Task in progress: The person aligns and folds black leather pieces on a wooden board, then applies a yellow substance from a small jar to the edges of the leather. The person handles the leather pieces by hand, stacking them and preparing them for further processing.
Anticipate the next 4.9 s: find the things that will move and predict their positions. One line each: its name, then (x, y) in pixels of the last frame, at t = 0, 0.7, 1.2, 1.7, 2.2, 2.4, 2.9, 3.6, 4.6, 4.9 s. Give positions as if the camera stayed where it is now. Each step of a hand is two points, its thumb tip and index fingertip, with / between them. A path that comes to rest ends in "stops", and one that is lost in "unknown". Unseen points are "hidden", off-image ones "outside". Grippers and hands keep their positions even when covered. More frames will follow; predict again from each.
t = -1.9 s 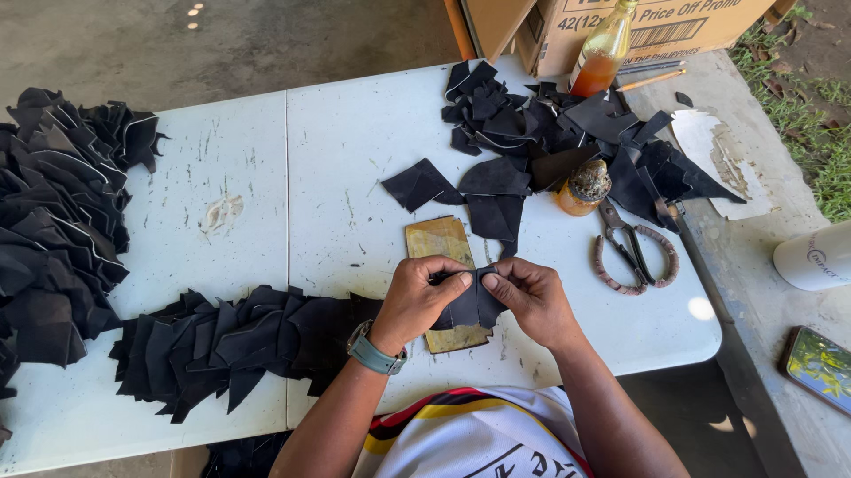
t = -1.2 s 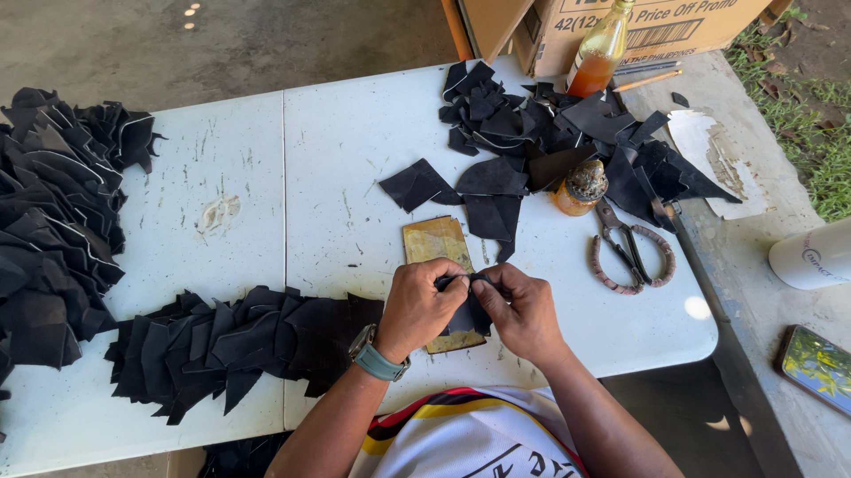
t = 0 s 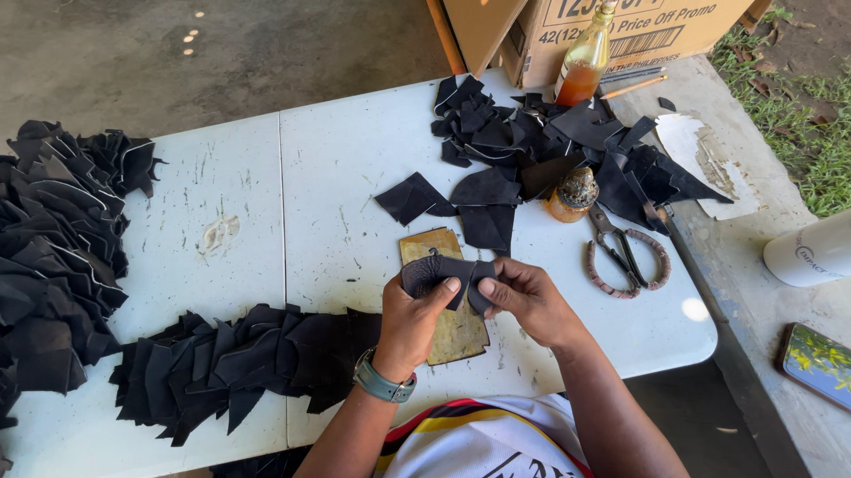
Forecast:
left hand: (455, 281)/(456, 274) (462, 278)/(457, 273) (453, 279)/(450, 272) (446, 285)/(444, 271) (454, 289)/(449, 274) (455, 289)/(449, 278) (451, 294)/(456, 273) (454, 292)/(446, 275) (417, 299)/(400, 283) (415, 298)/(404, 286)
right hand: (485, 285)/(479, 287) (483, 284)/(486, 294) (467, 281)/(476, 287) (473, 297)/(468, 299) (471, 297)/(470, 296) (473, 298)/(477, 302) (479, 300)/(474, 293) (465, 297)/(474, 298) (462, 293)/(472, 275) (451, 289)/(459, 279)

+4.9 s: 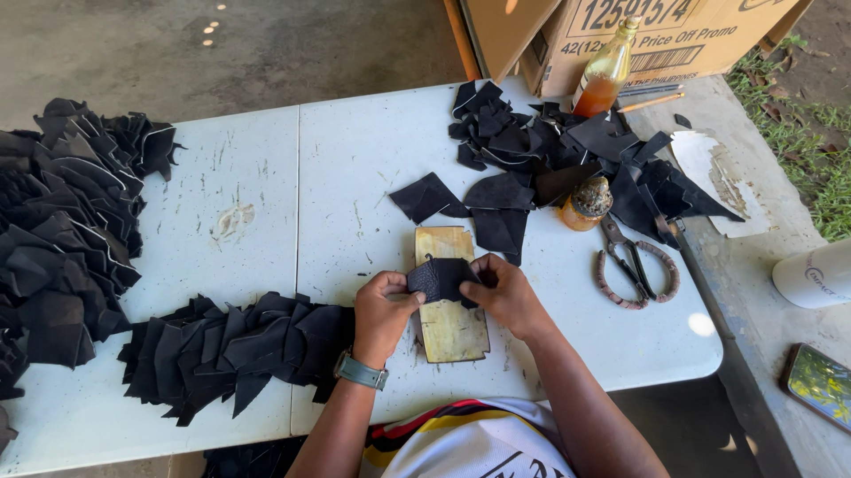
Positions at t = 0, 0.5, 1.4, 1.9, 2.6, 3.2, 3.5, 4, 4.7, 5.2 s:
joined black leather piece: (443, 280) (455, 281) (463, 292) (463, 297) (396, 300) (342, 334) stops
yellow-stained wooden board: (451, 299) (464, 301) (463, 301) (464, 304) (473, 300) (491, 331) (483, 321) (472, 326) (472, 326) (472, 296)
four-sided black leather piece: (422, 198) (422, 198) (422, 198) (422, 198) (422, 198) (418, 200) (415, 196) (387, 218) (438, 318) (446, 314)
curved pointed black leather piece: (456, 208) (456, 208) (456, 208) (456, 208) (456, 208) (456, 208) (456, 208) (417, 232) (490, 292) (517, 286)
left hand: (424, 294)/(413, 281) (424, 291)/(418, 287) (430, 301)/(419, 301) (427, 301)/(417, 300) (384, 293)/(375, 285) (416, 211)/(387, 182) (407, 197)/(393, 183) (386, 218)/(379, 205) (439, 326)/(424, 301) (432, 303)/(428, 295)
right hand: (460, 286)/(468, 277) (491, 277)/(494, 285) (510, 288)/(505, 291) (501, 300)/(506, 296) (502, 313)/(496, 285) (507, 318)/(504, 284) (498, 308)/(500, 289) (430, 256)/(433, 194) (484, 306)/(495, 276) (492, 286)/(492, 257)

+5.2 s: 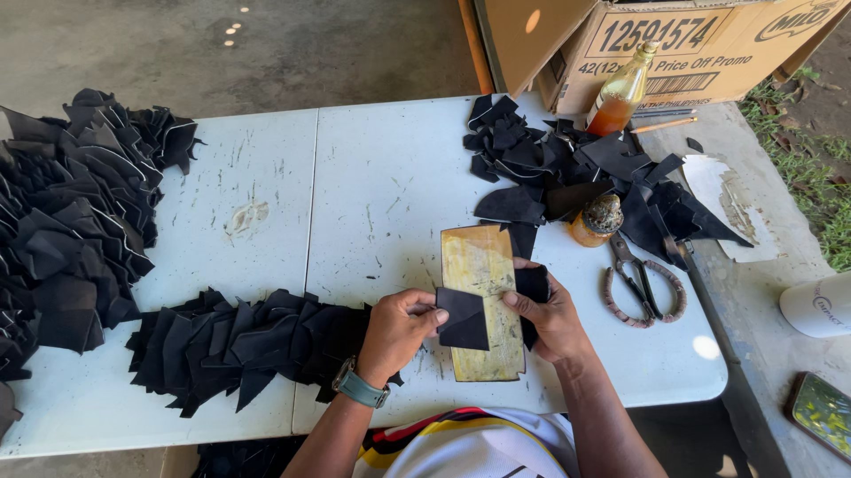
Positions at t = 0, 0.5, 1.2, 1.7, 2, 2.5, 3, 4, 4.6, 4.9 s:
yellow-stained wooden board: (484, 304) (485, 305) (496, 302) (498, 304) (499, 304) (477, 291) (474, 287) (468, 293) stops
four-sided black leather piece: (461, 319) (465, 306) (478, 298) (480, 301) (482, 303) (461, 293) (462, 286) stops
curved pointed black leather piece: (532, 295) (535, 295) (538, 286) (541, 288) (543, 288) (544, 294) (512, 293) (503, 301) (497, 298) (496, 301)
left hand: (443, 310)/(439, 302) (447, 296)/(441, 294) (462, 301)/(444, 265) (454, 301)/(450, 295) (458, 302)/(446, 281) (468, 306)/(470, 282) (468, 298)/(468, 275) (461, 305)/(462, 281) stops
right hand: (504, 295)/(505, 267) (510, 297)/(508, 268) (497, 301)/(500, 273) (502, 303)/(504, 274) (504, 306)/(504, 276) (545, 285)/(525, 252) (515, 288)/(517, 270) (493, 278)/(493, 268) (491, 275)/(492, 264) (485, 277)/(486, 267)

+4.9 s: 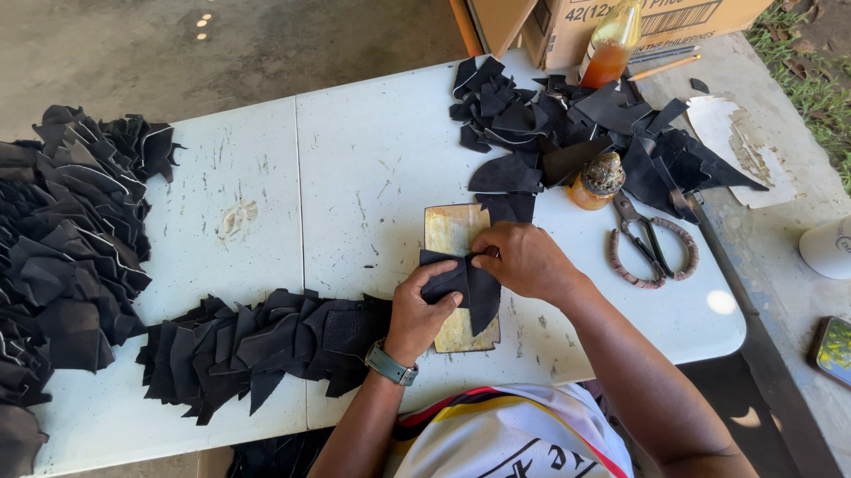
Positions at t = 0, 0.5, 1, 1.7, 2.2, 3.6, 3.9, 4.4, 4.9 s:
four-sided black leather piece: (444, 278) (442, 276) (445, 278) (451, 276) (457, 276) (448, 279) (452, 277) (464, 263) (472, 260)
curved pointed black leather piece: (484, 289) (482, 291) (484, 294) (495, 283) (502, 280) (492, 286) (493, 286) (512, 278) (523, 282)
left hand: (459, 295)/(455, 264) (457, 294)/(455, 265) (459, 298)/(458, 268) (453, 279)/(442, 243) (429, 269)/(445, 260) (462, 285)/(448, 260) (455, 290)/(422, 247) (484, 287)/(469, 256) (492, 279)/(477, 257)
right hand: (479, 261)/(479, 251) (481, 264)/(479, 255) (477, 264)/(477, 257) (487, 289)/(493, 252) (495, 291)/(495, 254) (497, 291)/(500, 265) (494, 281)/(500, 272) (514, 286)/(507, 268) (512, 291)/(504, 280)

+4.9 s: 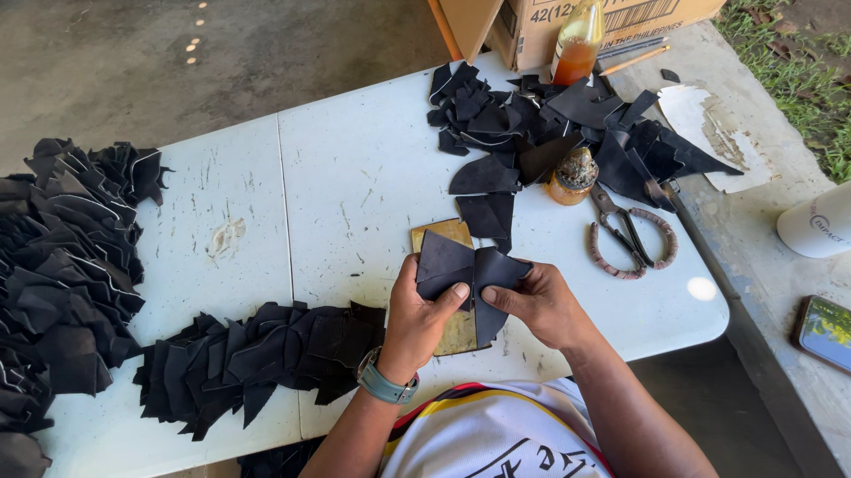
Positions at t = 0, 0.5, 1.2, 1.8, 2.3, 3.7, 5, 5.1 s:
four-sided black leather piece: (445, 267) (445, 270) (433, 273) (432, 275) (436, 274) (434, 284) (431, 301) (432, 300)
curved pointed black leather piece: (496, 285) (491, 286) (482, 284) (481, 285) (483, 286) (480, 293) (471, 309) (472, 312)
left hand: (464, 284)/(449, 263) (463, 286)/(444, 266) (450, 301)/(439, 261) (449, 294)/(438, 266) (455, 292)/(442, 266) (455, 313)/(439, 270) (446, 303)/(447, 283) (446, 301)/(445, 282)
right hand: (487, 295)/(479, 284) (475, 288)/(474, 284) (479, 308)/(471, 297) (473, 301)/(469, 295) (469, 293)/(471, 302) (468, 316)/(461, 298) (465, 314)/(467, 300) (463, 312)/(473, 305)

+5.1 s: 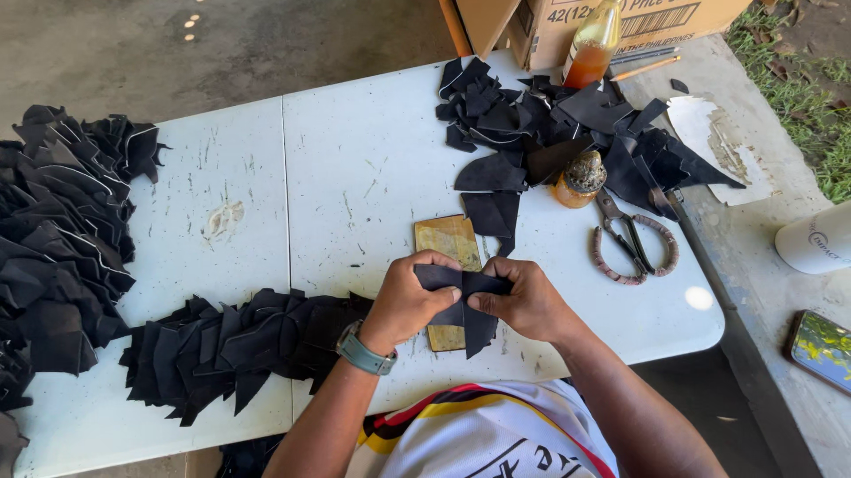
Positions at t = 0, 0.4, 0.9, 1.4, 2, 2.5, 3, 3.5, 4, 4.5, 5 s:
four-sided black leather piece: (441, 289) (449, 296) (450, 298) (458, 298) (446, 287) (439, 282) (444, 277) (444, 278) (432, 282) (436, 277) (441, 287)
curved pointed black leather piece: (481, 304) (489, 308) (491, 309) (489, 303) (478, 295) (469, 276) (470, 275) (472, 277) (472, 281) (477, 270) (482, 283)
left hand: (457, 292)/(456, 272) (465, 284)/(468, 280) (468, 283)/(470, 283) (468, 286)/(469, 284) (452, 284)/(433, 237) (449, 303)/(441, 270) (450, 304)/(441, 272) (451, 304)/(440, 272) (442, 302)/(406, 263) (415, 282)/(408, 273) (424, 276)/(417, 256)
right hand: (471, 304)/(481, 297) (484, 288)/(480, 281) (486, 283)/(480, 279) (478, 286)/(481, 281) (488, 292)/(502, 234) (462, 327)/(473, 275) (471, 335)/(485, 280) (467, 336)/(472, 285) (483, 306)/(498, 275) (470, 279)/(482, 272) (490, 273)/(498, 276)

